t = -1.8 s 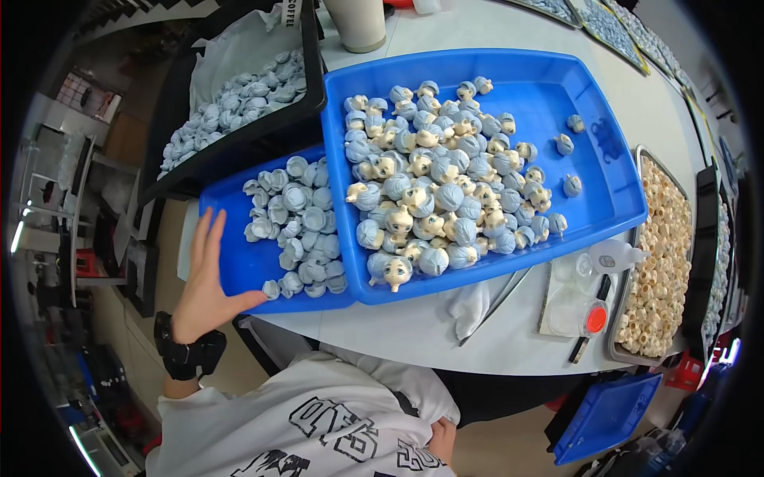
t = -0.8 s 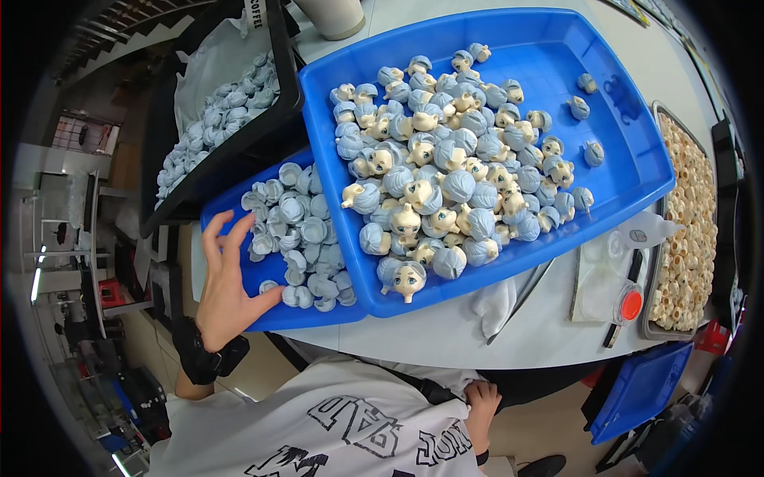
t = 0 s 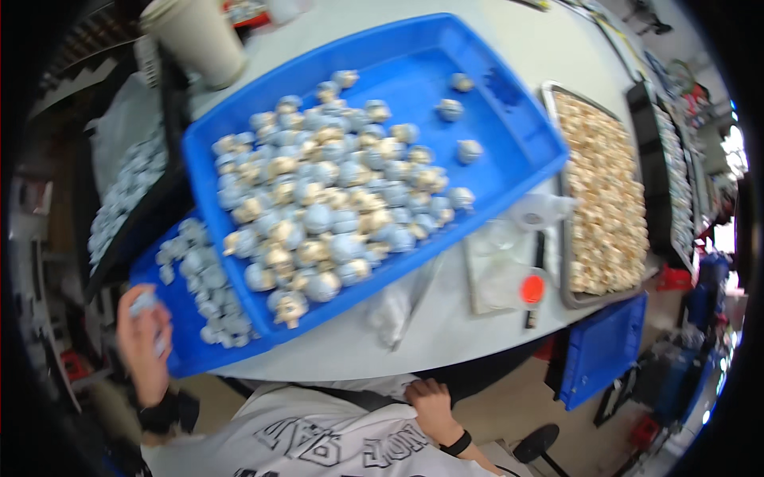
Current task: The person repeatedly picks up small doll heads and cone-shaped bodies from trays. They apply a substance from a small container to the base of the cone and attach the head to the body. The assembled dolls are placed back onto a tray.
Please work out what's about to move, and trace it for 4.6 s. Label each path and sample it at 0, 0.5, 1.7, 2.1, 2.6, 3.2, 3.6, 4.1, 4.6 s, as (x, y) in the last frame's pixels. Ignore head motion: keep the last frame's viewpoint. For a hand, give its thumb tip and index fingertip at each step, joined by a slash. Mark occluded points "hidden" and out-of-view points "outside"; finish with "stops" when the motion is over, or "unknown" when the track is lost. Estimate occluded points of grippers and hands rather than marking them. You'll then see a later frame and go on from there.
handful of light blue doll hair pieces: (147, 312) (363, 390) (381, 365) (374, 364) (376, 361) (375, 367) (373, 359) (372, 364) (378, 354)
cream doll head: hidden hidden (431, 388) (413, 390) (473, 373) (533, 297) (535, 304) (421, 373) (414, 366)
left hand: (148, 310)/(148, 293) (366, 424)/(387, 383) (399, 408)/(414, 366) (397, 413)/(404, 365) (391, 397)/(409, 356) (387, 410)/(403, 362) (390, 393)/(404, 347) (397, 403)/(410, 358) (414, 379)/(427, 330)
right hand: (411, 404)/(410, 396) (410, 405)/(404, 398) (418, 402)/(428, 383) (404, 403)/(425, 381) (465, 384)/(492, 365) (530, 316)/(544, 284) (524, 325)/(544, 297) (411, 392)/(429, 362) (406, 372)/(418, 346)

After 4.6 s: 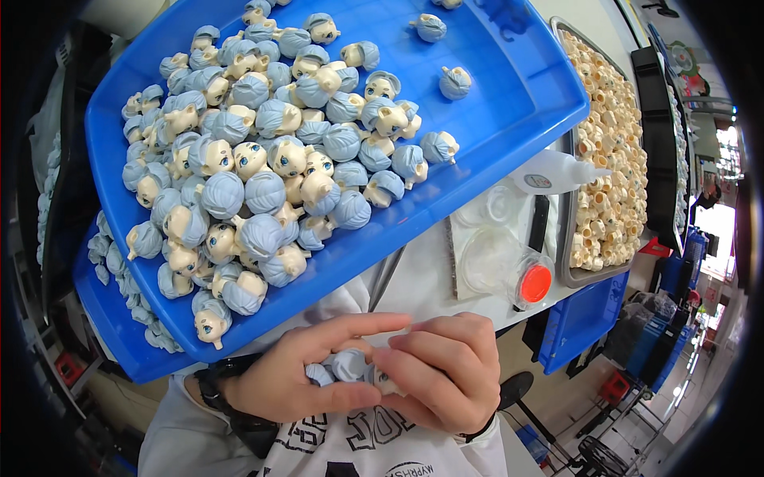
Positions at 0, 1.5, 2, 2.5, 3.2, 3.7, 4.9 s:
handful of light blue doll hair pieces: (338, 368) (352, 374) (358, 390) (328, 373) (349, 379) (346, 371) (335, 357)
cream doll head: hidden (574, 256) (487, 416) (372, 399) (394, 394) (551, 343) (543, 330)
left hand: (386, 403)/(400, 325) (352, 394)/(393, 342) (383, 402)/(402, 380) (347, 389)/(376, 377) (379, 411)/(406, 347) (365, 392)/(385, 342) (361, 385)/(375, 336)
right hand: (376, 382)/(389, 356) (577, 265)/(585, 252) (465, 427)/(512, 416) (383, 427)/(383, 413) (382, 400)/(399, 395) (537, 364)/(565, 333) (512, 345)/(550, 323)

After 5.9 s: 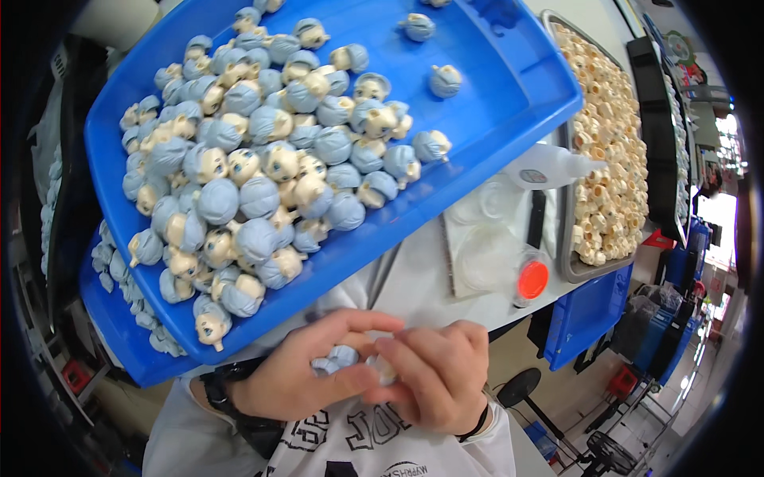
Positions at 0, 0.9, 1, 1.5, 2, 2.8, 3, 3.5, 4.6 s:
handful of light blue doll hair pieces: (335, 360) (313, 359) (316, 358) (323, 364) (305, 371) (348, 392) (349, 395) (346, 373) (319, 369)
cream doll head: hidden hidden hidden (586, 241) (594, 379) (546, 299) (537, 288) (539, 292) (383, 378)
left hand: (381, 380)/(386, 328) (283, 318)/(351, 312) (312, 333)/(360, 311) (326, 373)/(363, 354) (331, 385)/(360, 388) (337, 374)/(376, 381) (344, 375)/(377, 379) (357, 388)/(387, 354) (365, 382)/(367, 313)
right hand: (372, 375)/(388, 341) (579, 243)/(583, 224) (580, 244)/(585, 225) (586, 248)/(597, 232) (567, 399)/(607, 376) (539, 317)/(567, 283) (531, 310)/(555, 272) (531, 311)/(557, 279) (361, 391)/(387, 350)

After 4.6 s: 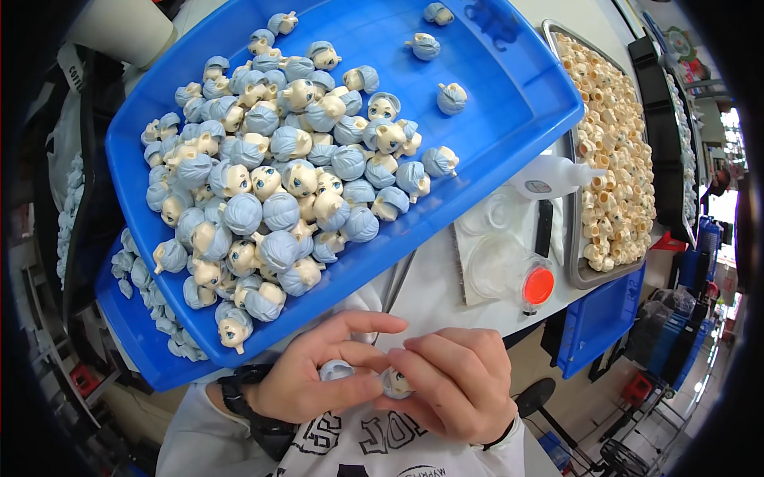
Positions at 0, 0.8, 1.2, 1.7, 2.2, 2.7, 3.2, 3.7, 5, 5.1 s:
handful of light blue doll hair pieces: (337, 372) (310, 394) (333, 378) (356, 388) (357, 387) (354, 392) (355, 382) (367, 382) (347, 399) (341, 399)
cream doll head: (398, 382) (294, 364) hidden hidden hidden hidden hidden hidden hidden hidden
cream doll head: hidden hidden (595, 257) (592, 268) (586, 285) (575, 313) (546, 293) (548, 300) (400, 425) (382, 423)
left hand: (380, 384)/(384, 321) (274, 395)/(347, 352) (342, 408)/(367, 363) (377, 410)/(394, 403) (381, 409)/(390, 404) (370, 419)/(392, 368) (357, 390)/(386, 363) (380, 403)/(406, 363) (386, 438)/(395, 410) (377, 435)/(386, 409)
right hand: (377, 393)/(402, 354) (429, 408)/(455, 365) (583, 262)/(597, 254) (396, 434)/(410, 400) (378, 433)/(404, 383) (545, 342)/(577, 314) (534, 314)/(556, 284) (528, 325)/(563, 306) (372, 441)/(407, 400) (369, 435)/(401, 391)

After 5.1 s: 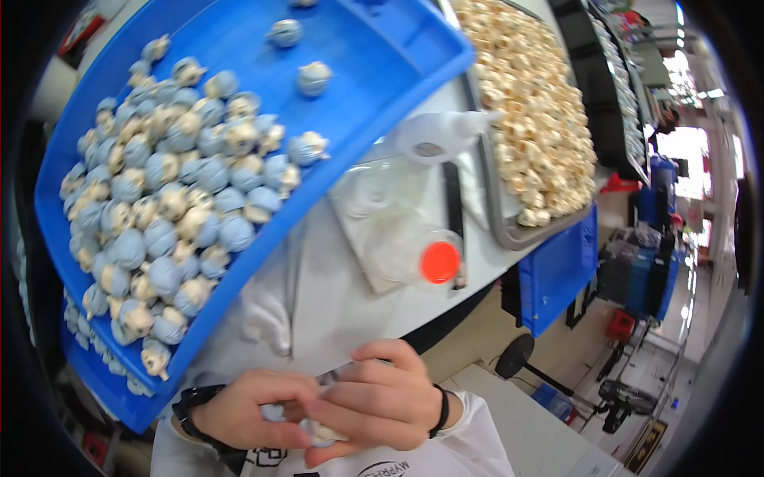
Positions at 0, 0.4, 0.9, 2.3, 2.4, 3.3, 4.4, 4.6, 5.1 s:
handful of light blue doll hair pieces: (273, 413) (243, 434) (294, 424) (293, 399) (294, 402) (311, 393) (329, 447) hidden hidden
cream doll head: (320, 430) (91, 295) stops
cream doll head: hidden hidden hidden (451, 270) (454, 274) (333, 413) (339, 445) (300, 428) hidden
left hand: (317, 444)/(322, 416) (160, 412)/(236, 397) (309, 446)/(337, 442) (295, 416)/(317, 380) (295, 417)/(315, 381) (299, 413)/(301, 371) (311, 454)/(320, 403) (299, 449)/(321, 407) outside/(308, 417)
right hand: (306, 446)/(316, 399) (550, 242)/(564, 224) (535, 228)/(551, 219) (445, 290)/(468, 254) (447, 292)/(470, 257) (315, 432)/(340, 408) (328, 425)/(324, 409) (314, 439)/(307, 396) (550, 231)/(573, 201)

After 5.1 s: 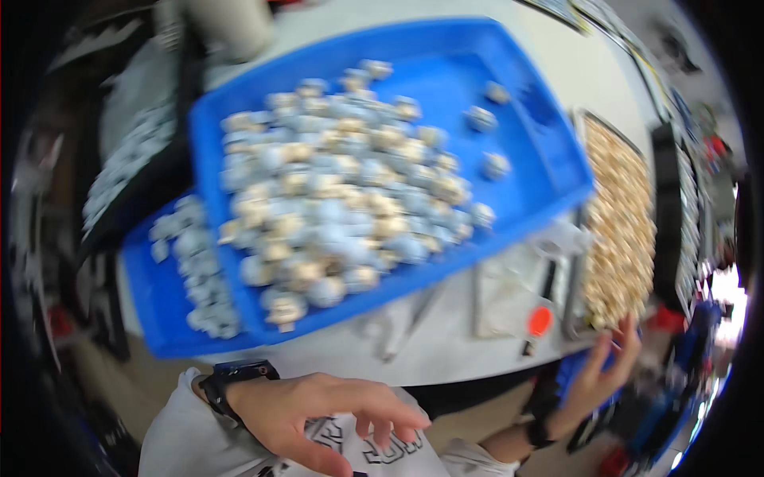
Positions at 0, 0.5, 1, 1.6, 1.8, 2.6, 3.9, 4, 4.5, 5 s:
handful of light blue doll hair pieces: hidden (166, 240) (169, 253) (175, 247) (178, 248) (155, 228) (381, 375) (383, 370) (384, 386) (396, 389)
cream doll head: hidden hidden hidden (595, 322) (597, 324) (568, 373) (551, 344) (547, 337) stops
left hand: (336, 469)/(407, 405) (185, 294)/(154, 231) (179, 273)/(170, 223) (188, 271)/(181, 212) (183, 267)/(180, 226) (156, 235)/(155, 208) (360, 361)/(408, 354) (361, 368)/(406, 353) (376, 422)/(405, 382) (385, 407)/(421, 384)
right hand: (603, 334)/(625, 316) (596, 310)/(605, 301) (594, 316)/(604, 309) (592, 326)/(604, 318) (596, 328)/(608, 321) (558, 385)/(579, 371) (535, 360)/(567, 338) (536, 352)/(564, 330) (529, 346)/(554, 323) (533, 350)/(562, 331)

